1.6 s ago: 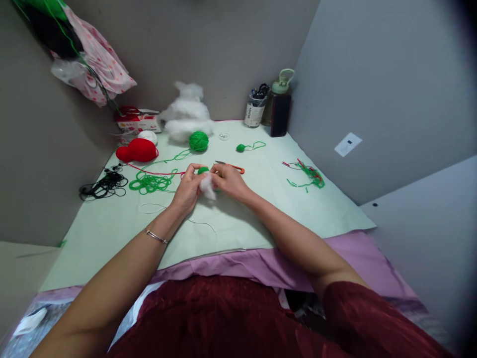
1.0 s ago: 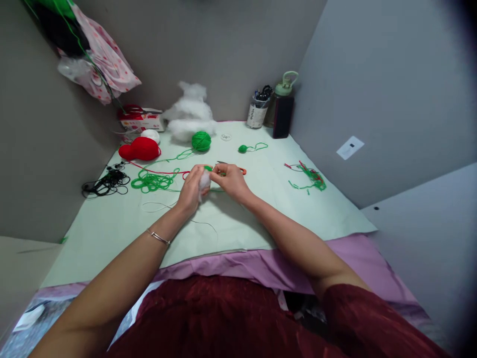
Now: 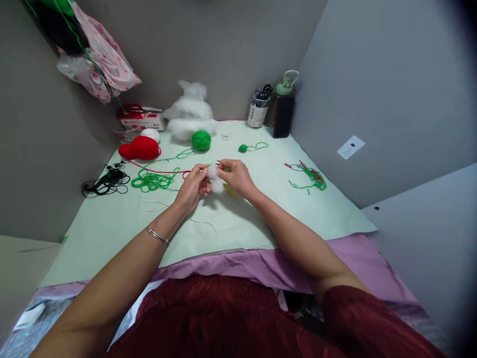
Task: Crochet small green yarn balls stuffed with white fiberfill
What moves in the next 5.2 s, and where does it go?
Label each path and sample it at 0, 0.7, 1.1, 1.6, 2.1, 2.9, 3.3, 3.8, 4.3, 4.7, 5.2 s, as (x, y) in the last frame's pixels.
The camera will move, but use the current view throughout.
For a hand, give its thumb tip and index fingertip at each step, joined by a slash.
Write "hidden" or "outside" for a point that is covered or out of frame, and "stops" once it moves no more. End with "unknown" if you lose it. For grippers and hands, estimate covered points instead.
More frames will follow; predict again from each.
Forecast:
small white fiberfill tuft: (215, 179) (206, 183) (209, 186) (202, 188) (210, 185) (210, 178) (211, 177) (200, 175) (206, 179) (208, 189) (205, 188)
right hand: (216, 170)/(218, 176) (208, 170)/(211, 180) (215, 172)/(218, 178) (206, 181)/(204, 183) (215, 173)/(214, 179) (211, 166)/(219, 178) (212, 169)/(218, 179) (208, 182)/(207, 187) (210, 171)/(215, 183) (214, 175)/(218, 182) (206, 171)/(211, 183)

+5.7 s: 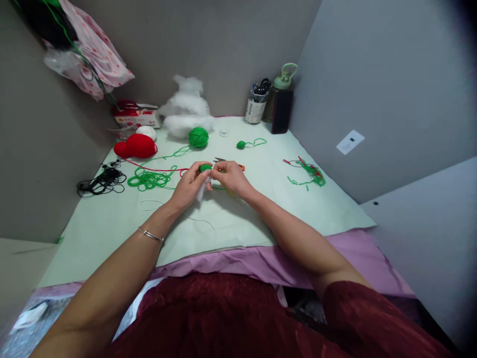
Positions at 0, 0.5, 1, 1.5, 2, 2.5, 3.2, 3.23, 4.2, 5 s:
small green crochet piece: (205, 168) (193, 166) (172, 156) (196, 167) (198, 168) (198, 169) (200, 168) (200, 167) hidden (192, 160)
small white fiberfill tuft: (203, 188) (195, 185) (177, 175) (198, 181) (199, 184) (198, 185) hidden hidden hidden (190, 177)
yellow-handled crochet hook: (230, 192) (229, 189) (228, 187) (224, 188) (220, 189) (219, 189) hidden hidden (215, 207) (224, 182)
left hand: (212, 172)/(213, 168) (195, 168)/(192, 161) (176, 155)/(176, 150) (200, 169)/(200, 163) (202, 170)/(204, 164) (201, 171)/(204, 165) (202, 169)/(206, 169) (202, 169)/(205, 170) unknown
right hand: (209, 172)/(215, 180) (197, 182)/(193, 184) (224, 182)/(220, 174) (216, 169)/(211, 174) (207, 179)/(202, 182) (205, 177)/(204, 184) (206, 174)/(205, 181) (205, 174)/(204, 182) (197, 201)/(198, 212) (206, 170)/(212, 176)

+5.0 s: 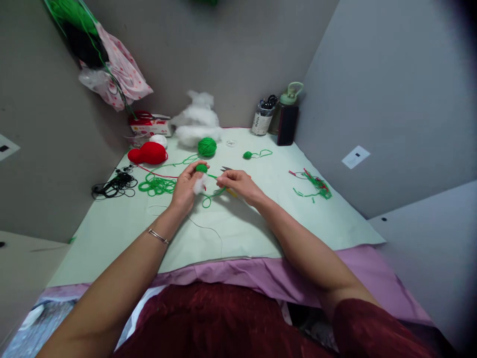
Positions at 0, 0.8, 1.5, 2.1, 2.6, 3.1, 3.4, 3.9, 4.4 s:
small green crochet piece: (201, 169) (212, 177) (215, 177) (218, 177) (211, 179) (213, 171) (210, 173) (186, 162) (201, 170)
small white fiberfill tuft: (199, 185) (210, 196) (214, 197) (218, 192) (209, 194) (222, 177) (214, 186) (188, 171) (209, 187)
yellow-handled crochet hook: (231, 191) hidden hidden hidden hidden hidden hidden hidden (228, 180)
left hand: (207, 172)/(206, 165) (215, 180)/(215, 174) (219, 179)/(212, 175) (219, 179)/(212, 179) (215, 180)/(206, 179) (219, 177)/(213, 169) (217, 176)/(212, 170) (190, 166)/(188, 160) (205, 177)/(206, 169)
right hand: (215, 179)/(220, 185) (215, 183)/(219, 190) (217, 180)/(223, 187) (220, 181)/(223, 187) (215, 186)/(216, 189) (216, 172)/(220, 183) (215, 186)/(211, 185) (214, 181)/(208, 176) (229, 184)/(225, 184)

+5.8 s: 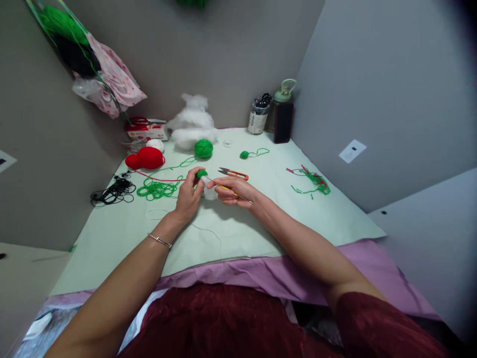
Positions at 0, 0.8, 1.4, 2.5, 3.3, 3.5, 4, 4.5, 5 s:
small green crochet piece: (201, 174) (203, 177) (194, 170) (209, 175) (210, 176) (207, 177) (206, 177) (211, 176) (205, 178)
small white fiberfill tuft: (209, 190) (207, 194) (201, 184) (214, 192) (218, 192) (210, 197) (201, 189) (215, 188) (208, 184)
yellow-handled crochet hook: (227, 190) (225, 202) (222, 213) (234, 191) hidden hidden hidden hidden hidden
left hand: (206, 179)/(205, 171) (204, 178)/(207, 177) (197, 172)/(197, 168) (209, 178)/(212, 173) (214, 179)/(213, 174) (212, 180)/(210, 176) (206, 178)/(203, 178) (216, 179)/(210, 174) (209, 181)/(206, 176)
right hand: (212, 180)/(210, 188) (207, 191)/(210, 196) (206, 206)/(200, 217) (218, 166)/(226, 173) (211, 177)/(222, 188) (211, 184)/(219, 191) (209, 188)/(214, 191) (214, 180)/(221, 188) (207, 187)/(209, 191)

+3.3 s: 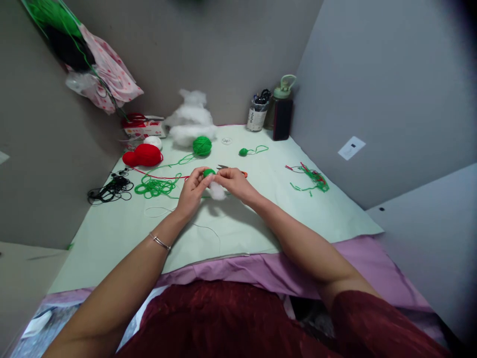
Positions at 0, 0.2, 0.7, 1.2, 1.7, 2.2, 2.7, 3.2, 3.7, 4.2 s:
small white fiberfill tuft: (217, 190) (209, 195) (200, 187) (213, 185) (207, 181) (212, 181) (208, 181) stops
left hand: (213, 176)/(212, 172) (211, 177)/(209, 173) (205, 175)/(201, 175) (215, 176)/(209, 172) (208, 178)/(204, 174) (215, 179)/(208, 177) (211, 176)/(207, 172) stops
right hand: (210, 174)/(221, 185) (210, 182)/(218, 189) (207, 185)/(213, 188) (213, 177)/(219, 185) (205, 185)/(208, 189) (212, 184)/(218, 187) (209, 176)/(216, 186) (209, 184)/(211, 191) stops

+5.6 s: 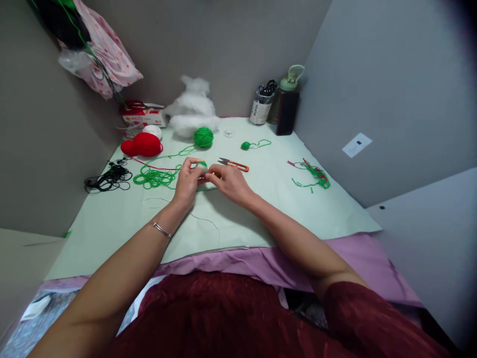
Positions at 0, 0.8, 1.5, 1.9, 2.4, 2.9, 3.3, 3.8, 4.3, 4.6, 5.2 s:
small green crochet piece: (203, 166) (210, 165) (209, 167) (207, 167) (207, 167) (212, 166) (208, 167) (208, 167) (210, 165) (209, 169) (181, 156)
small white fiberfill tuft: (202, 171) (209, 169) hidden hidden (208, 173) (209, 172) (209, 172) (210, 171) (210, 168) (200, 165) (180, 160)
left hand: (207, 170)/(202, 163) (217, 168)/(210, 163) (216, 170)/(208, 164) (211, 168)/(206, 166) (213, 168)/(204, 166) (216, 165)/(210, 169) (213, 167)/(205, 168) (214, 171)/(208, 163) (215, 165)/(213, 163) (214, 170)/(211, 167) (187, 156)/(183, 153)
right hand: (209, 175)/(209, 180) (209, 167)/(216, 180) (213, 174)/(217, 182) (210, 171)/(213, 182) (212, 175)/(209, 182) (214, 167)/(219, 179) (211, 175)/(209, 183) (211, 167)/(215, 182) (212, 166)/(216, 180) (209, 178)/(208, 183) (217, 175)/(212, 174)

